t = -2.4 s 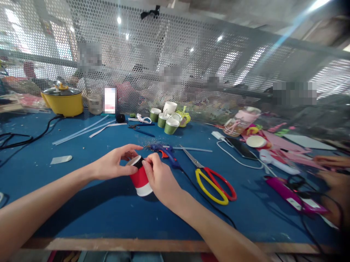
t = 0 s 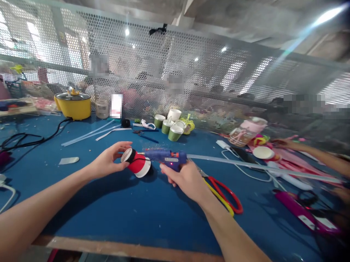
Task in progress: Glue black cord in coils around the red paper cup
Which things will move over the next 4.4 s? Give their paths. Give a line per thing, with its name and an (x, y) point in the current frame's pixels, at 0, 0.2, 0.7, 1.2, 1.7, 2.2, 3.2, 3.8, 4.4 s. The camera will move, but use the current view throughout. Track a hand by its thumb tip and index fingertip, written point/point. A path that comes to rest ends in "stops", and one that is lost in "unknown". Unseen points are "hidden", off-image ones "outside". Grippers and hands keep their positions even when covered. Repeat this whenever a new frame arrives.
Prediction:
red paper cup: (137, 163) (137, 164) (135, 164) (136, 164) (137, 164) (138, 165) (140, 168) (141, 180) (147, 185)
blue hot glue gun: (168, 158) (163, 161) (160, 166) (161, 165) (163, 163) (164, 158) (170, 149) (168, 156) (168, 156)
black cord: (133, 156) (132, 156) (132, 155) (132, 155) (133, 157) (134, 159) (135, 160) (138, 169) (141, 172)
left hand: (129, 163)/(132, 145) (129, 163)/(132, 145) (129, 162)/(132, 144) (130, 162)/(132, 144) (130, 163)/(132, 144) (130, 165)/(133, 144) (131, 165)/(134, 146) (134, 172)/(138, 153) (137, 180)/(142, 160)
right hand: (161, 164)/(166, 175) (159, 168)/(162, 177) (158, 170)/(159, 172) (159, 170)/(159, 170) (161, 167)/(160, 169) (160, 164)/(159, 166) (168, 151)/(173, 161) (146, 171)/(149, 172) (150, 163)/(153, 169)

